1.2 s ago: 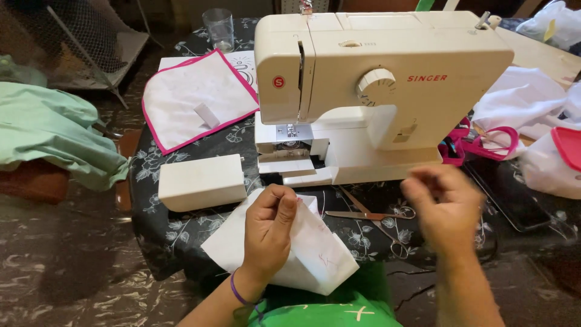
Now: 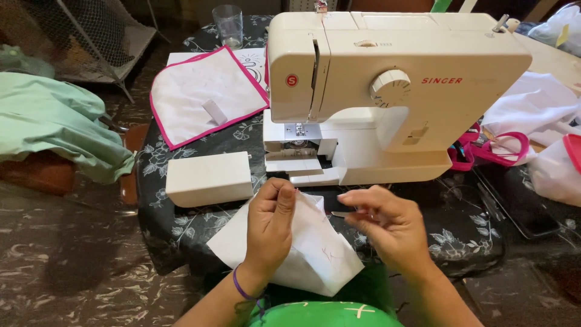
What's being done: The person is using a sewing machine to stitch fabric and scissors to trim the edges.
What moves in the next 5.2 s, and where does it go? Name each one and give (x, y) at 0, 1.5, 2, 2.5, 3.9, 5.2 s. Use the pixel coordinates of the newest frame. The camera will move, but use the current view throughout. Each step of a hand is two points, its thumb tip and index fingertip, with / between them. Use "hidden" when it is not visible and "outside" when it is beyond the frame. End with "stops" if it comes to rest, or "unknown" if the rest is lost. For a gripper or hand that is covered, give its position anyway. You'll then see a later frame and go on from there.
white fabric piece: (300, 250) (309, 255) (315, 257) (305, 247) (340, 255) (265, 236)
left hand: (288, 187)/(295, 200) (331, 218)/(329, 218) (320, 204)/(315, 212) (291, 189)/(297, 195) (298, 216)/(297, 211) (272, 149)/(282, 145)
right hand: (349, 215)/(345, 205) (360, 208)/(358, 209) (375, 218)/(379, 219) (402, 196)/(415, 192) (417, 194)/(416, 193) (311, 181)/(313, 184)

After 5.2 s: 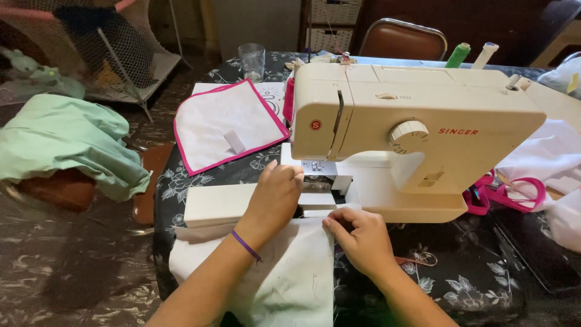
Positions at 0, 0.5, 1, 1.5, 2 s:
white fabric piece: (277, 275) (270, 267) (273, 264) (283, 263) (284, 265)
left hand: (288, 186)/(299, 182) (227, 139)/(235, 142) (355, 72)/(335, 88) (342, 44)/(345, 67) (349, 64)/(345, 71)
right hand: (326, 221)/(327, 224) (318, 218)/(320, 220) (310, 224)/(313, 226) (320, 226)/(321, 231) (320, 231)/(318, 234)

